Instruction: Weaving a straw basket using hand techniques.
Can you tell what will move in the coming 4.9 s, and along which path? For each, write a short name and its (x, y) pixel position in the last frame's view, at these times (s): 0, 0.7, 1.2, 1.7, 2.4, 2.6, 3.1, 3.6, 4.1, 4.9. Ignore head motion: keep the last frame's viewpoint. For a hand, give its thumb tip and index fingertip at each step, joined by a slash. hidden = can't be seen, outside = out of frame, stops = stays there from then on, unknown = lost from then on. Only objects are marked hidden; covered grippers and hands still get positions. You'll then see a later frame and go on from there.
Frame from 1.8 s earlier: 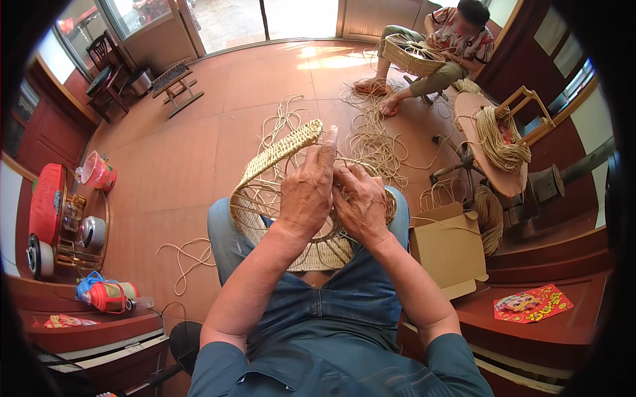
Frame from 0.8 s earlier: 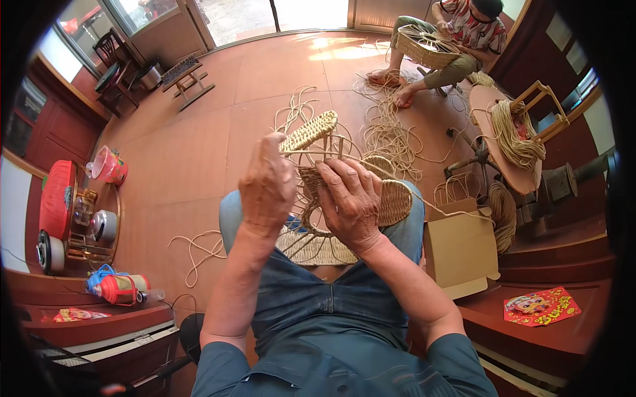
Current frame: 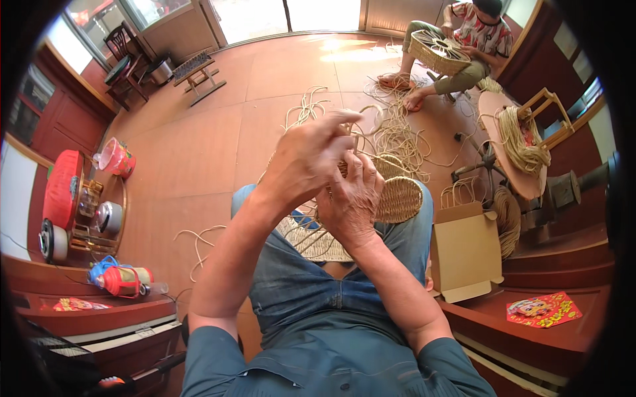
long straw weaving cord: (364, 111) (331, 155) (329, 153) (308, 169) (294, 193) (285, 191) (243, 206) (213, 208) (188, 219) (192, 216)
left hand: (346, 140)/(353, 120) (310, 173)/(308, 129) (315, 170)/(315, 132) (298, 176)/(297, 168) (290, 221)/(284, 223) (274, 222)/(266, 226) (190, 255)/(187, 271) (114, 262)/(125, 281) (75, 288)/(89, 295) (74, 240)/(83, 248)
right hand: (318, 181)/(326, 155) (322, 181)/(323, 159) (325, 182)/(332, 154) (316, 178)/(327, 158) (307, 178)/(325, 162) (305, 176)/(324, 160) (301, 172)/(319, 159) (302, 170)/(317, 158) (302, 167)/(314, 156) (317, 162)/(322, 160)

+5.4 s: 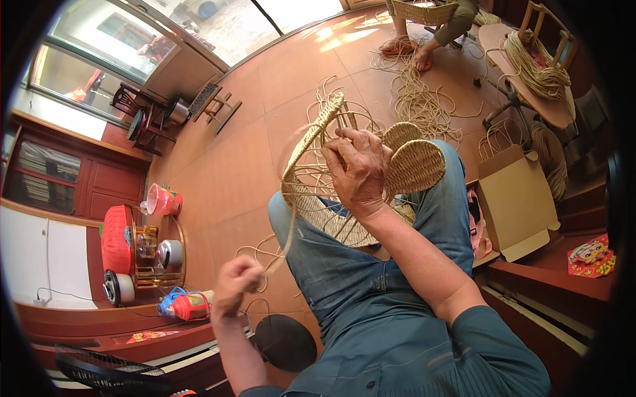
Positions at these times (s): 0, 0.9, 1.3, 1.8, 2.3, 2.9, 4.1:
long straw weaving cord: (291, 223) (325, 150) (312, 176) (228, 232) (212, 227) (344, 130) (347, 135)
left hand: (256, 266)/(253, 273) (317, 154)/(310, 130) (296, 204)/(293, 190) (115, 311)/(111, 303) (78, 296)/(75, 291) (334, 157)/(330, 148) (348, 145)/(350, 144)
right hand: (325, 152)/(331, 144) (334, 162)/(334, 144) (319, 164)/(333, 143) (312, 168)/(324, 135) (318, 164)/(327, 165) (366, 126)/(364, 150) (354, 135)/(340, 95)

